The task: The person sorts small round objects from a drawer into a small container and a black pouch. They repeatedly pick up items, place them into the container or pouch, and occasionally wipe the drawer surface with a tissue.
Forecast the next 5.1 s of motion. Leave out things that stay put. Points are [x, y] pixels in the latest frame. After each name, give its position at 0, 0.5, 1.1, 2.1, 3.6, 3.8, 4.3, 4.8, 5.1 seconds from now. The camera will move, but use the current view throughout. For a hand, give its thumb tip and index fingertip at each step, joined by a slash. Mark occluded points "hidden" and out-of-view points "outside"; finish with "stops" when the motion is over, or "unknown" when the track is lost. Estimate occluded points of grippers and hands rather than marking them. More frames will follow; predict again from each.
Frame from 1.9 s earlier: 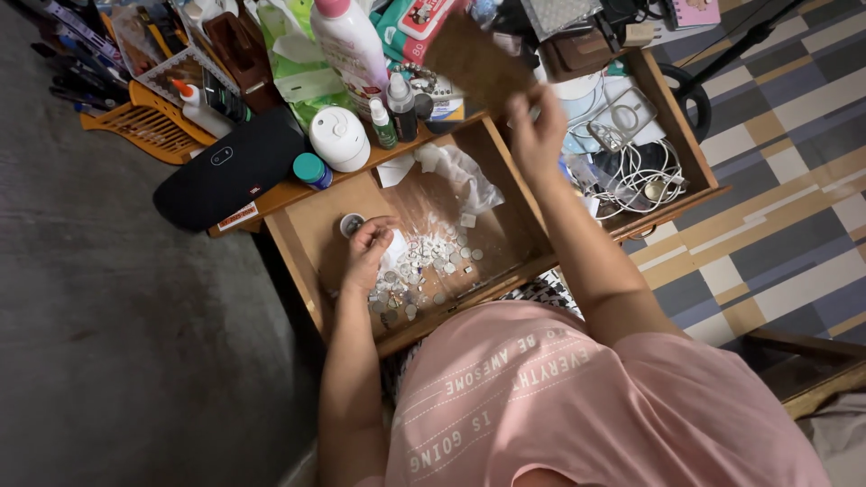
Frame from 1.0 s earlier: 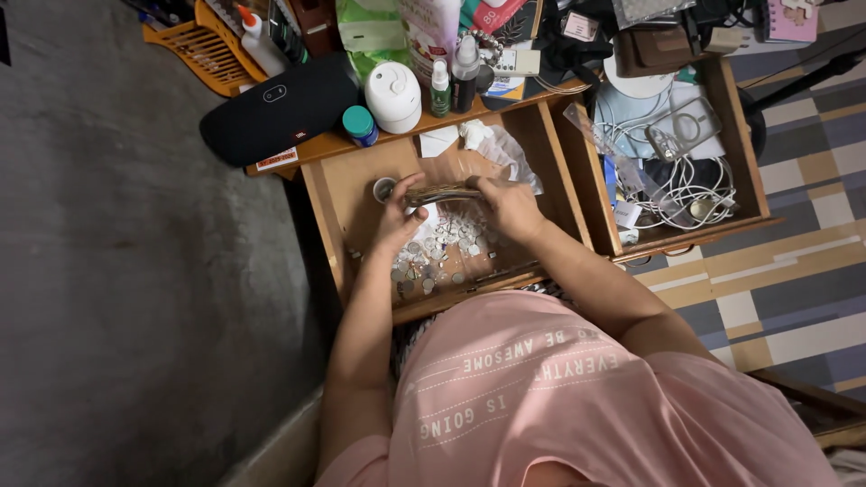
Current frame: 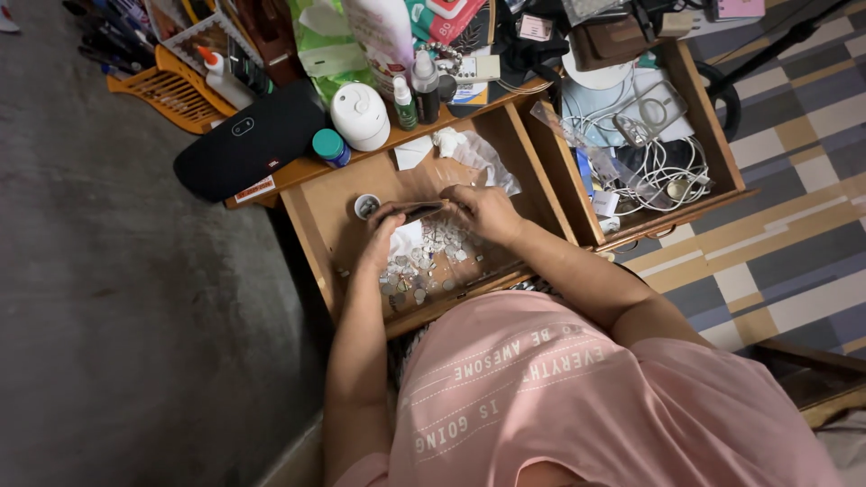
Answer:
brown checkered wallet: [414, 208] [533, 23] [549, 10] [531, 31] [545, 29] stops
black zip pouch with leaf print: hidden hidden hidden hidden hidden [454, 110] [402, 205] [413, 212] [422, 213]
white tissue wad: [406, 239] [411, 238] [415, 240] [415, 240] [412, 235] [410, 239] [414, 245] [418, 249] [422, 252]
left hand: [402, 218]/[408, 210] [410, 212]/[413, 195] [415, 216]/[419, 201] [418, 219]/[419, 197] [413, 221]/[414, 195] [415, 222]/[413, 192] [411, 223]/[382, 182] [415, 223]/[400, 194] [416, 226]/[406, 205]
right hand: [446, 206]/[446, 196] [569, 33]/[562, 48] [575, 7]/[570, 14] [558, 58]/[557, 63] outside [517, 144]/[522, 139] [444, 229]/[450, 216] [434, 224]/[444, 213] [446, 200]/[451, 195]

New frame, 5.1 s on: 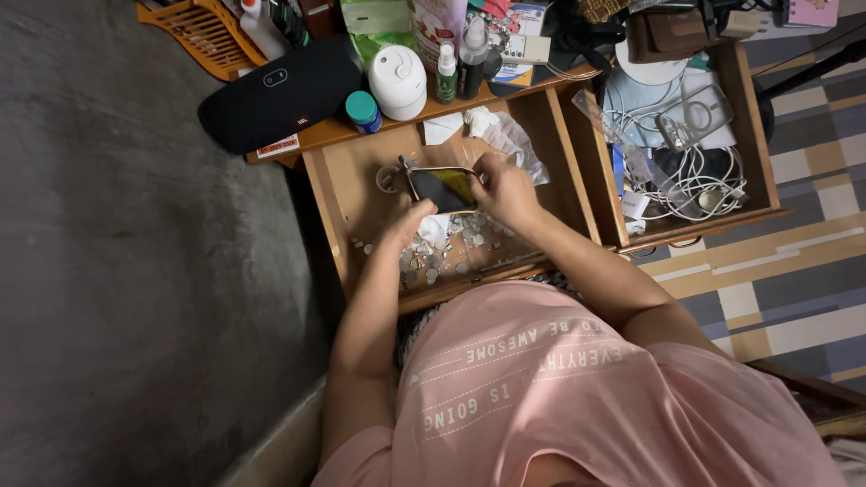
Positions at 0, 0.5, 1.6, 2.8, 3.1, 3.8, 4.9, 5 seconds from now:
black zip pouch with leaf print: [441, 189] [421, 171] [396, 169] [404, 173] stops
white tissue wad: [434, 230] [433, 224] [390, 211] [395, 216] stops
handful of silver coins: [491, 230] [491, 230] [491, 230] [516, 184] [518, 173] [529, 167] [492, 195] [489, 195]
left hand: [432, 203]/[423, 179] [439, 189]/[406, 166] [389, 170]/[365, 157] [394, 173]/[365, 167] [396, 174]/[362, 169] [395, 173]/[366, 165] [398, 173]/[380, 162] [399, 172]/[381, 160]
right hand: [471, 178]/[477, 174] [448, 188]/[440, 161] [490, 200]/[484, 190] [505, 191]/[511, 181] [513, 173]/[504, 154] [519, 161]/[520, 159] [486, 206]/[483, 192] [485, 207]/[483, 194]

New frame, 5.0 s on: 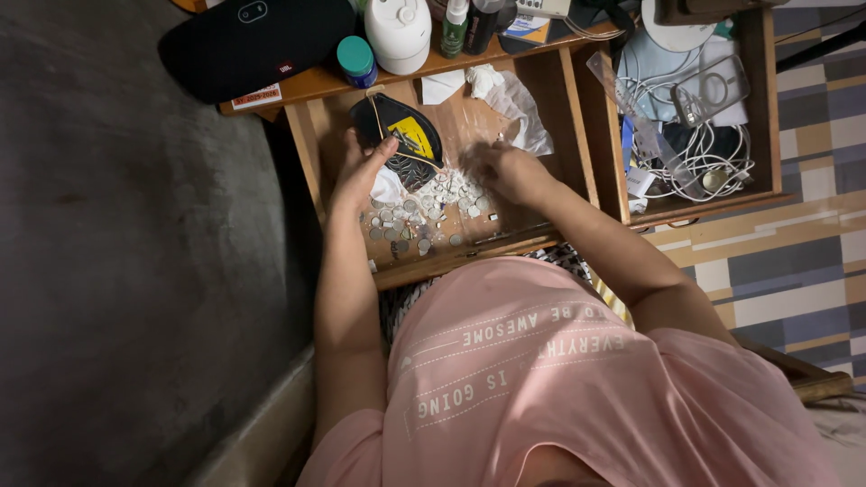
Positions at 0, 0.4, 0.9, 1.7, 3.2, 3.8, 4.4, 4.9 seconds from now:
thin white tissue sheet: [521, 115] [521, 115] [521, 115] [521, 115] [511, 142] [513, 117] [505, 121] [501, 125]
small crumpled tissue: [483, 80] [483, 80] [483, 80] [483, 80] hidden [504, 80] [498, 73] [496, 77]
handful of silver coins: [484, 166] [501, 159] [481, 187] [493, 159] hidden hidden [513, 87] [512, 88]
right hand: [481, 180]/[480, 165] [488, 174]/[492, 167] [481, 205]/[474, 174] [486, 165]/[483, 162] [481, 66]/[492, 45] [508, 68]/[502, 64] [510, 71]/[502, 65] [531, 67]/[511, 67]

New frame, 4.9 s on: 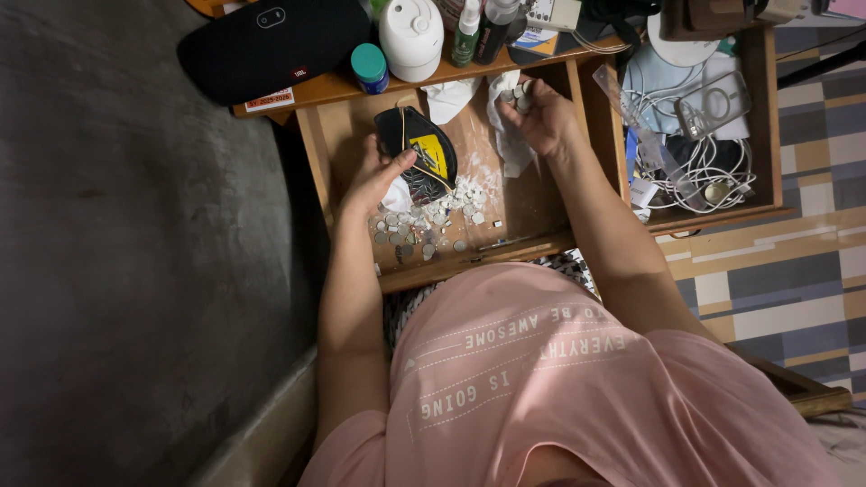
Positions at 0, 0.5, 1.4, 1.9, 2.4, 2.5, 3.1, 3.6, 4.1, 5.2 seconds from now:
black zip pouch with leaf print: [418, 153] [418, 152] [398, 140] stops
white tissue wad: [396, 196] [397, 195] [379, 182] stops
handful of silver coins: [521, 99] [520, 115] [405, 137] stops
left hand: [411, 153]/[390, 133] [411, 152]/[394, 134] [373, 137]/[378, 137] [372, 140]/[372, 130] [372, 136]/[376, 130] [373, 136]/[375, 128] [374, 138]/[377, 132] [375, 137]/[375, 128] [372, 137]/[383, 132] [373, 136]/[381, 136]
right hand: [540, 79]/[520, 79] [526, 103]/[529, 100] [448, 179]/[446, 181] [454, 189]/[443, 184] [455, 176]/[452, 170] [448, 184]/[441, 177] [437, 201]/[420, 196] [438, 210]/[433, 210] [412, 212]/[416, 206] [413, 204]/[401, 189]

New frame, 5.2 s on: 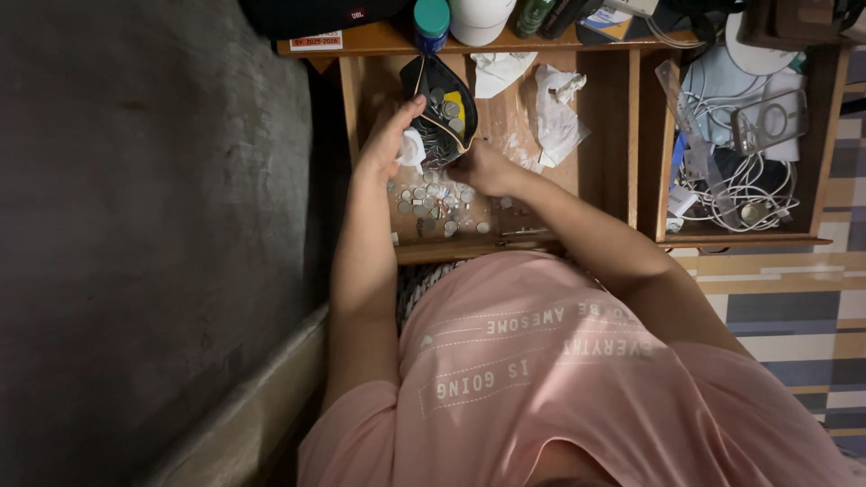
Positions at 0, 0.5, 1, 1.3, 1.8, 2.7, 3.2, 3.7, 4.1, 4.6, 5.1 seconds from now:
black zip pouch with leaf print: [440, 111] [439, 110] [439, 110] [440, 111] [439, 108] [447, 111] [436, 103] [443, 93] [446, 89] [439, 90] [439, 90]
white tissue wad: [411, 150] [410, 149] [412, 151] [413, 152] [411, 150] [414, 152] [413, 142] [416, 140] [439, 131] [468, 119] [487, 83]
thin white tissue sheet: [559, 124] [559, 124] [559, 124] [559, 124] [559, 124] [547, 104] [553, 93] [545, 98] stops
handful of silver coins: [449, 111] [449, 111] [449, 111] [450, 111] [448, 110] [451, 116] [433, 97] [425, 108] hidden hidden hidden
left hand: [415, 98]/[418, 100] [414, 100]/[419, 99] [417, 101]/[416, 99] [415, 102]/[414, 98] [415, 99]/[415, 97] [422, 104]/[422, 98] [412, 92]/[380, 86] [409, 83]/[407, 95] [414, 84]/[392, 72] [467, 81]/[464, 89] [469, 82]/[489, 62]
right hand: [445, 177]/[434, 159] [425, 202]/[419, 193] [433, 199]/[425, 193] [440, 201]/[426, 197] [479, 143]/[484, 146] [573, 72]/[561, 81] [567, 78]/[568, 73] [559, 85]/[558, 76] stops

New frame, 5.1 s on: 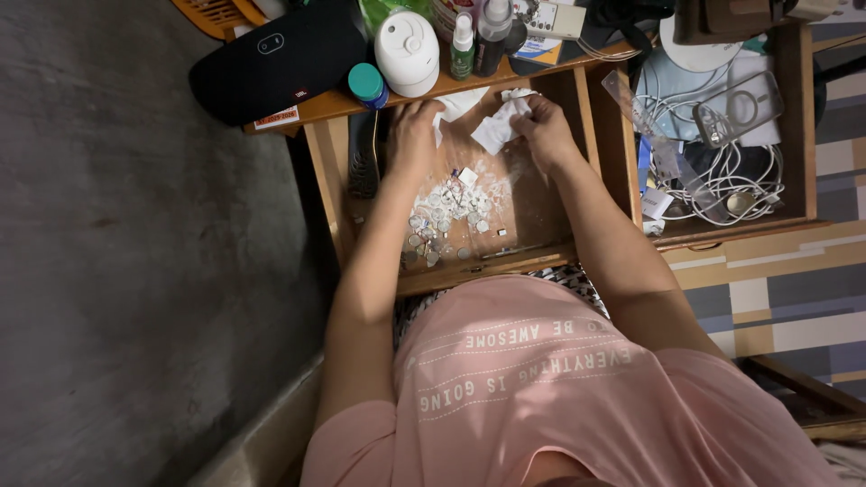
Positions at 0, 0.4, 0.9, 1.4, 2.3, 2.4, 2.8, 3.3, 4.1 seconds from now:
white tissue wad: [438, 126] [445, 129] [453, 133] [445, 123] [420, 116] stops
thin white tissue sheet: [497, 129] [489, 134] [495, 118] [499, 113] [491, 121] [489, 123] [492, 140] [491, 150] [472, 151]
left hand: [425, 127]/[439, 106] [462, 136]/[467, 113] [432, 122]/[431, 117] [443, 126]/[425, 103] [414, 115]/[402, 117] [423, 122]/[402, 110] [486, 154]/[481, 132] [486, 163]/[485, 147] [468, 153]/[475, 142]
right hand: [512, 118]/[507, 108] [500, 124]/[496, 117] [510, 111]/[508, 105] [515, 107]/[515, 98] [508, 114]/[505, 105] [506, 117]/[501, 108] [496, 127]/[486, 125] [516, 106]/[463, 132] [495, 121]/[469, 133]

